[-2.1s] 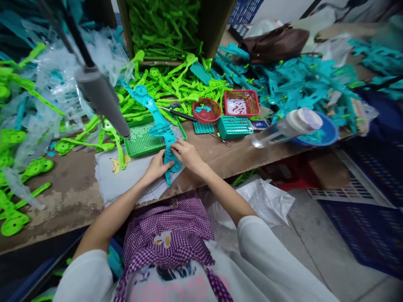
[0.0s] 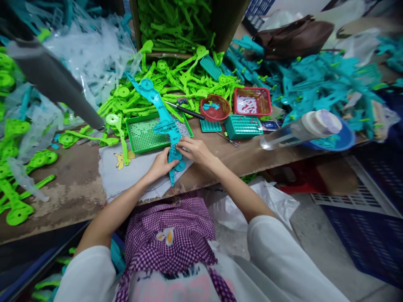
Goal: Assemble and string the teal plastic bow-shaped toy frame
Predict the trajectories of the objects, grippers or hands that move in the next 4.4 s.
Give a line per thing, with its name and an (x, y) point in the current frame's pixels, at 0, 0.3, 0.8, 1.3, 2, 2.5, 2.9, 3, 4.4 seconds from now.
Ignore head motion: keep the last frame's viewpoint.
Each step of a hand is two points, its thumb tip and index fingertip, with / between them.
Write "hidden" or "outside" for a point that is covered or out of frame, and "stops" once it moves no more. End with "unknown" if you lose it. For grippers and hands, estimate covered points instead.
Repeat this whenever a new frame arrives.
teal plastic bow frame: (167, 126) (167, 125) (181, 130) (204, 165) (165, 165) (160, 166) (162, 164) stops
thin wire with LED lights: hidden (139, 198) (139, 198) (146, 203) (139, 196) (137, 193) (148, 189) (150, 189) (169, 175)
left hand: (178, 161)/(176, 149) (178, 161)/(176, 149) (195, 183)/(189, 157) (170, 214)/(175, 204) (154, 165)/(156, 165) (144, 167)/(147, 159) (153, 185)/(153, 179) (155, 183)/(155, 177) (169, 177)/(166, 174)
right hand: (177, 147)/(176, 146) (182, 153)/(175, 148) (190, 148)/(189, 142) (216, 184)/(213, 178) (177, 156)/(172, 152) (141, 209)/(144, 208) (198, 165)/(195, 175) (197, 165)/(195, 173) (171, 174)/(169, 176)

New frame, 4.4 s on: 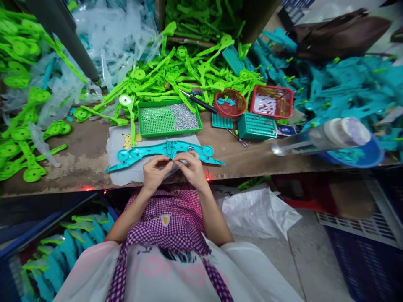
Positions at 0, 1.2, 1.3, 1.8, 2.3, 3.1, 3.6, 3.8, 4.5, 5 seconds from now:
thin wire with LED lights: (172, 162) (203, 148) (203, 146) (207, 146) (178, 169) (180, 162) (188, 152) (189, 151) (178, 151) (175, 151)
left hand: (172, 162)/(169, 159) (163, 198)/(161, 188) (163, 197)/(162, 189) (145, 169)/(149, 164) (179, 169)/(177, 170) (173, 173)/(176, 176) (163, 170)/(166, 162) (157, 157)/(158, 151) (167, 147)/(169, 147) (166, 147)/(166, 140)
right hand: (174, 160)/(172, 162) (207, 138)/(204, 139) (206, 138)/(203, 139) (214, 141)/(216, 134) (179, 172)/(167, 154) (183, 143)/(182, 147) (189, 146)/(187, 148) (192, 146)/(189, 149) (186, 154)/(186, 155) (179, 150)/(179, 154)

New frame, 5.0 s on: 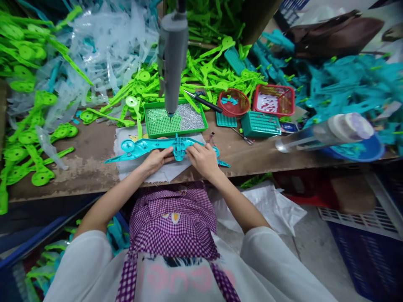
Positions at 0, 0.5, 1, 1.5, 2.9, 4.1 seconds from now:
teal plastic bow frame: (179, 147) (178, 147) (176, 149) (177, 148) (174, 151) (171, 150)
thin wire with LED lights: (183, 150) (182, 151) (179, 152) (180, 151) (173, 149) (173, 143)
left hand: (174, 147)/(173, 140) (177, 152)/(171, 137) (176, 155)/(173, 137) (176, 156)/(175, 152) (161, 153)/(156, 152) (155, 145)/(154, 145)
right hand: (187, 150)/(186, 154) (186, 151)/(185, 152) (182, 151)/(182, 152) (184, 152)/(182, 152) (181, 152)/(178, 153) (187, 165)/(194, 143)

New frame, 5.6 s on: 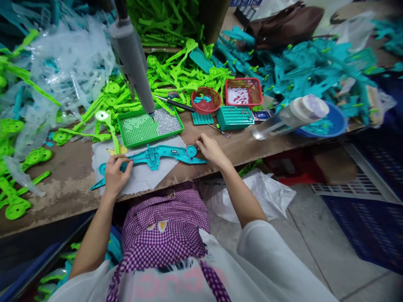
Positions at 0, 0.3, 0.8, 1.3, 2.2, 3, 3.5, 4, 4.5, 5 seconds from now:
thin wire with LED lights: (161, 148) (162, 148) (130, 155) (98, 173) (98, 169) hidden hidden hidden hidden hidden
green plastic arm with disc: hidden hidden hidden hidden hidden (73, 143) (88, 162) (97, 164) (110, 157) (110, 157)
left hand: (131, 162)/(130, 162) (132, 162)/(130, 161) (86, 156)/(85, 157) (50, 179)/(50, 184) (74, 174)/(72, 173) (78, 147)/(83, 142) (87, 170)/(89, 164) (83, 171)/(91, 163) (40, 199)/(15, 198) (33, 190)/(16, 188)
right hand: (196, 142)/(195, 143) (201, 141)/(201, 140) (168, 145)/(168, 144) (160, 163)/(161, 157) (120, 164)/(122, 166) (143, 159)/(145, 159) (98, 166)/(99, 167) (104, 165)/(108, 167) (131, 163)/(136, 163) (135, 169)/(140, 168)

